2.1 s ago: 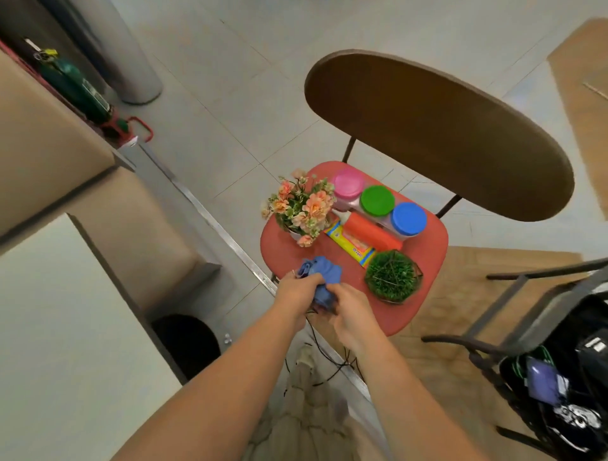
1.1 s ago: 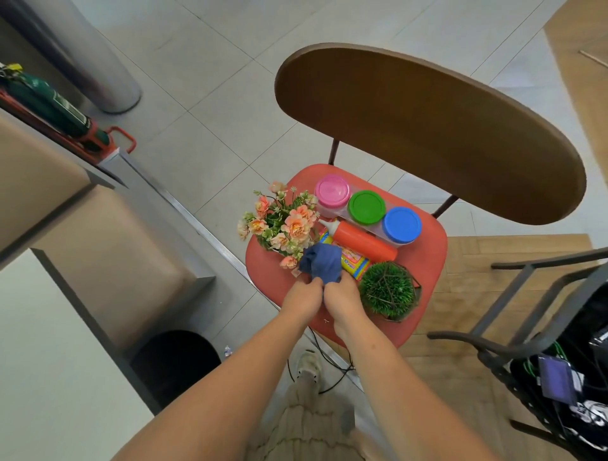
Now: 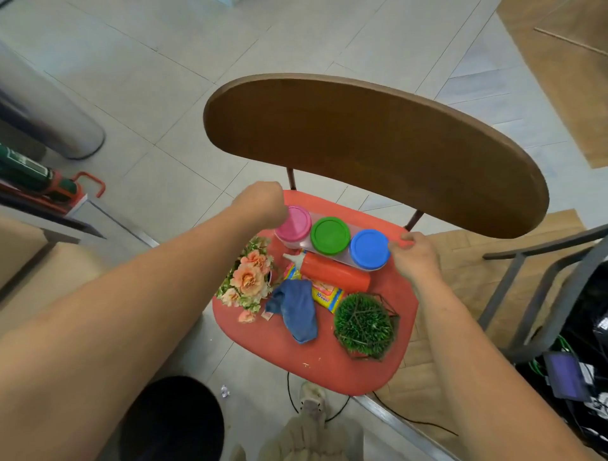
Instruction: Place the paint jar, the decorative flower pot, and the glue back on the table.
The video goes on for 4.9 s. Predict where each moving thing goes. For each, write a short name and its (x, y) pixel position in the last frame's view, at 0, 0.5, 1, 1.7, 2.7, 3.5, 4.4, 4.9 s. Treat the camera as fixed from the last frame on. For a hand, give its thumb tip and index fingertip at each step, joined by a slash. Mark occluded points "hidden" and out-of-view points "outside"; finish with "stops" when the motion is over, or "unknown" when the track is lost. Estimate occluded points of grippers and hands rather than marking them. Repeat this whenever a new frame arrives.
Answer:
set of three paint jars with pink, green and blue lids: (331, 237) (332, 233) (337, 214) (81, 398) outside outside hidden hidden
left hand: (278, 206)/(274, 196) (272, 215)/(273, 213) (276, 195)/(279, 182) outside outside outside unknown
right hand: (392, 240)/(399, 236) (388, 243)/(387, 242) (398, 226)/(398, 224) (238, 364)/(241, 342) outside outside outside unknown

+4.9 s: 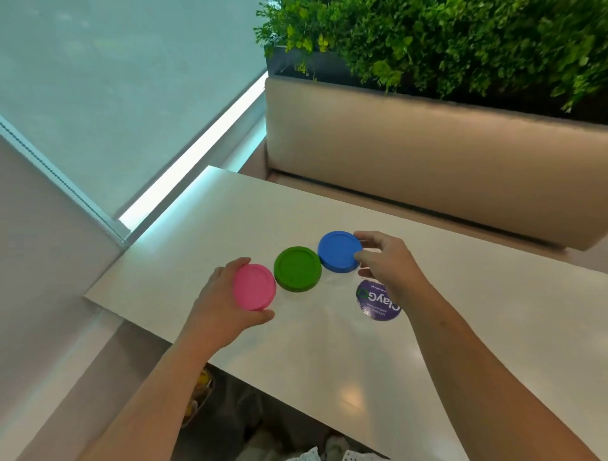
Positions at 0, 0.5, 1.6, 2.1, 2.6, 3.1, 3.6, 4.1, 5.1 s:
set of three paint jars with pink, green and blue lids: (297, 270) (227, 252) (212, 248) (214, 248) (193, 231) (174, 216) (169, 214) (166, 215) (161, 213)
left hand: (276, 315)/(249, 258) (200, 277)/(189, 243) (197, 268)/(168, 251) (193, 284)/(188, 272) (177, 261)/(167, 246) (160, 244)/(148, 230) (155, 241)/(143, 227) (153, 241)/(140, 227) (228, 217)/(219, 199)
right hand: (358, 255)/(354, 235) (264, 242)/(271, 225) (242, 256)/(231, 239) (246, 246)/(238, 229) (225, 226)/(214, 213) (204, 211)/(196, 198) (199, 208)/(190, 196) (195, 207)/(189, 197) (268, 218)/(273, 198)

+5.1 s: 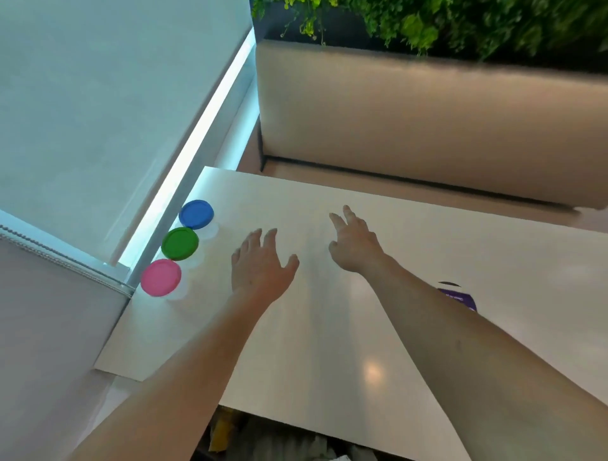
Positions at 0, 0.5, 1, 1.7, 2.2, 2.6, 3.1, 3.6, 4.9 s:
left hand: (293, 253)/(271, 227) (492, 309)/(456, 273) outside/(566, 293) outside outside outside outside outside outside
right hand: (336, 243)/(333, 214) (536, 309)/(530, 276) outside outside outside outside outside outside outside

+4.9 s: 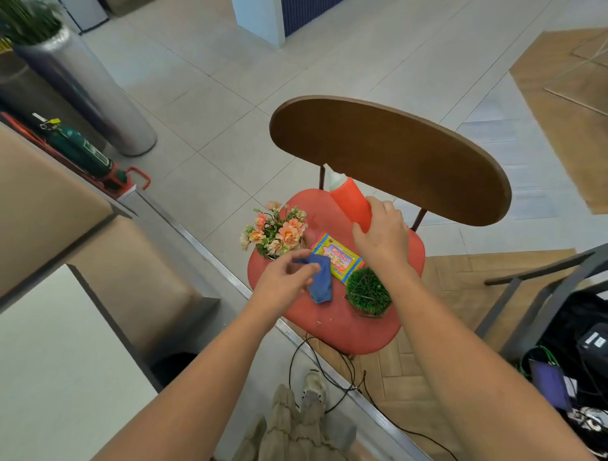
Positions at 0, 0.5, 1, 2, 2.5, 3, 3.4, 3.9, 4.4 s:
red glue squeeze bottle: (351, 201) (256, 263) (98, 372) outside outside outside outside hidden hidden
left hand: (317, 265)/(312, 252) (258, 274)/(233, 244) (79, 386)/(66, 356) outside outside outside unknown
right hand: (358, 222)/(368, 198) (251, 291)/(264, 258) (78, 397)/(88, 362) outside outside outside unknown

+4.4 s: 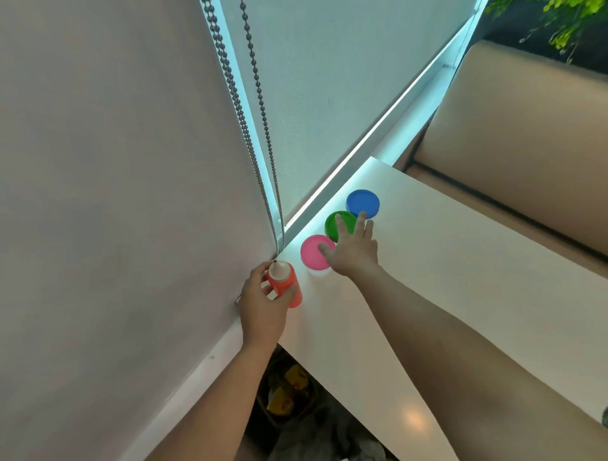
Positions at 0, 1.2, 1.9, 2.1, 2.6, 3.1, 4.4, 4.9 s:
left hand: (296, 286)/(274, 261) (297, 274)/(277, 252) (301, 281)/(268, 256) (303, 304)/(263, 288) (474, 383)/(439, 351) outside outside unknown
right hand: (322, 244)/(342, 217) (314, 239)/(334, 213) (314, 231)/(332, 205) (339, 232)/(357, 207) (537, 338)/(556, 311) outside outside unknown

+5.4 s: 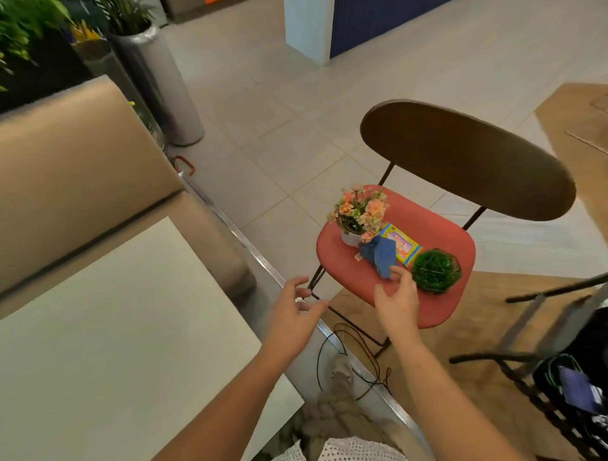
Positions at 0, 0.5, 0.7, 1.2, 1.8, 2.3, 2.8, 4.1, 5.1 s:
white pot of peach flowers: (359, 215) (359, 215) (359, 215) (359, 215) (359, 205) (331, 204) (218, 264) outside outside
left hand: (327, 295)/(310, 274) (349, 239)/(336, 228) (351, 238)/(336, 221) (363, 233)/(351, 219) (362, 220)/(351, 211) (334, 224)/(317, 209) (225, 292)/(200, 271) outside outside
right hand: (379, 287)/(389, 270) (395, 239)/(392, 225) (382, 236)/(380, 225) (366, 235)/(374, 222) (367, 217)/(373, 208) (342, 223)/(346, 204) (229, 293)/(229, 262) outside outside

